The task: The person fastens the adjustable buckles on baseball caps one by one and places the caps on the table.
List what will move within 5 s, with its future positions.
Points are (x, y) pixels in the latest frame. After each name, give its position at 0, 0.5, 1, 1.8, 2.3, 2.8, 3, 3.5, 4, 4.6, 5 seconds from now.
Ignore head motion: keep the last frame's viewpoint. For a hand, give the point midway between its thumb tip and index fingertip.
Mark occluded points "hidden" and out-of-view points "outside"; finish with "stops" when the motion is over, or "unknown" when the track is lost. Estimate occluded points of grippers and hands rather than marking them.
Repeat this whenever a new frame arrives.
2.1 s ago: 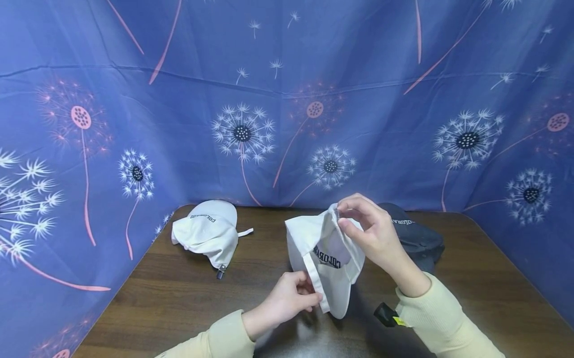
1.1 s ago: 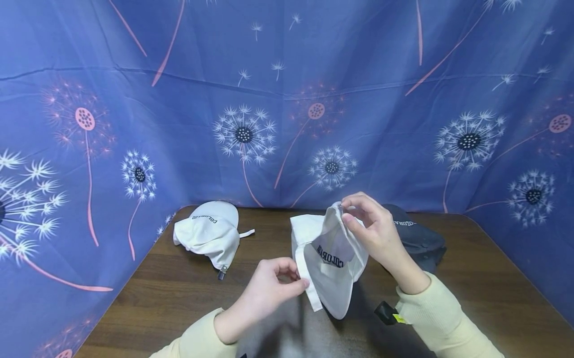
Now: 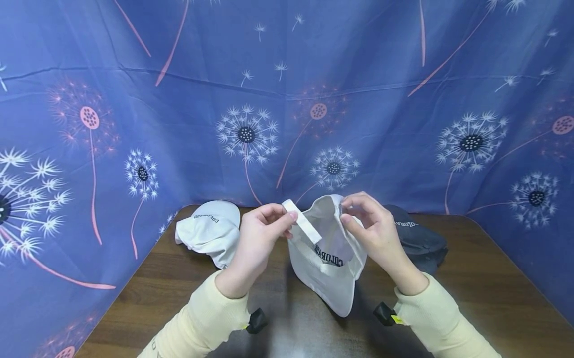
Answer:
left hand: (300, 217) (295, 199) (303, 196) (306, 200) (307, 201) (307, 204) (307, 204) (319, 205) (320, 207) (322, 206) (325, 207)

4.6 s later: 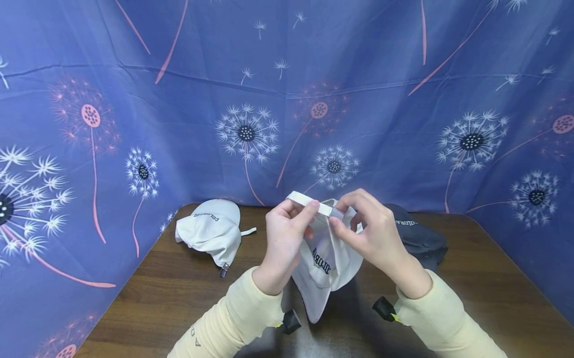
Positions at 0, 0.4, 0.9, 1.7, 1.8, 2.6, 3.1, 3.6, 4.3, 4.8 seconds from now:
left hand: (322, 205) (325, 206) (330, 209) (336, 218) (336, 217) (342, 215) (331, 215) (328, 209) (334, 210) (336, 211)
right hand: (341, 216) (341, 214) (343, 214) (342, 215) (341, 216) (347, 199) (347, 196) (349, 199) (347, 203) (340, 207)

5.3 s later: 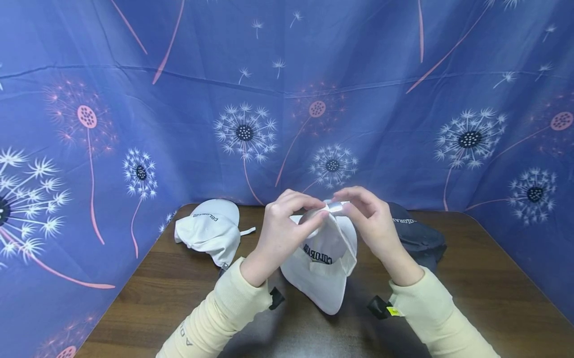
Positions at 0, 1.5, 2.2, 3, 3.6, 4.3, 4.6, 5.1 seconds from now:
white baseball cap: (320, 257) (328, 262) (323, 257) (312, 254) stops
left hand: (332, 210) (342, 220) (333, 211) (327, 192) (328, 198) (328, 199) (327, 202) (330, 215)
right hand: (344, 201) (348, 211) (360, 203) (367, 189) (365, 189) (337, 208) (332, 209) (336, 212)

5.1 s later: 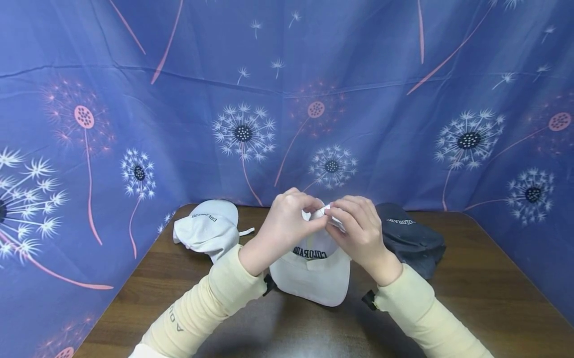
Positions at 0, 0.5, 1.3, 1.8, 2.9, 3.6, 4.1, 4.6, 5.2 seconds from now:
white baseball cap: (310, 255) (312, 257) (314, 262) (314, 267) (316, 271) (317, 271) (308, 239) (309, 222) (310, 219)
left hand: (329, 216) (333, 225) (336, 238) (333, 238) (299, 229) (299, 245) (293, 222) (288, 201) (287, 189)
right hand: (334, 213) (337, 222) (337, 239) (337, 240) (343, 240) (345, 238) (347, 246) (344, 257) (339, 265)

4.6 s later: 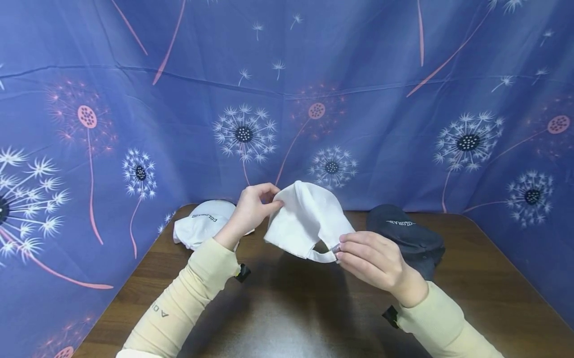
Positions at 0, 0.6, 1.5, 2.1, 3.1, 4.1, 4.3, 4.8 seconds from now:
white baseball cap: (309, 222) (310, 219) (315, 234) (322, 242) (335, 247) stops
left hand: (288, 201) (287, 190) (293, 199) (306, 212) (322, 225) (326, 238) (326, 240) (327, 244)
right hand: (343, 257) (338, 265) (348, 223) (345, 222) (355, 229) (357, 241) stops

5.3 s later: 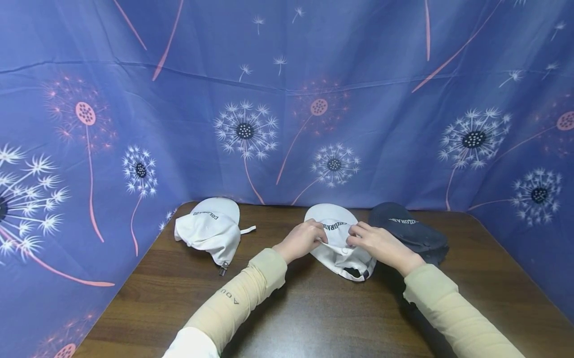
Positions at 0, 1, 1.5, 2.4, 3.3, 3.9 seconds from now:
left hand: (329, 244) (314, 237) (279, 227) (217, 229) (199, 237) (196, 237)
right hand: (360, 244) (348, 245) (315, 244) (272, 239) (251, 254) (248, 257)

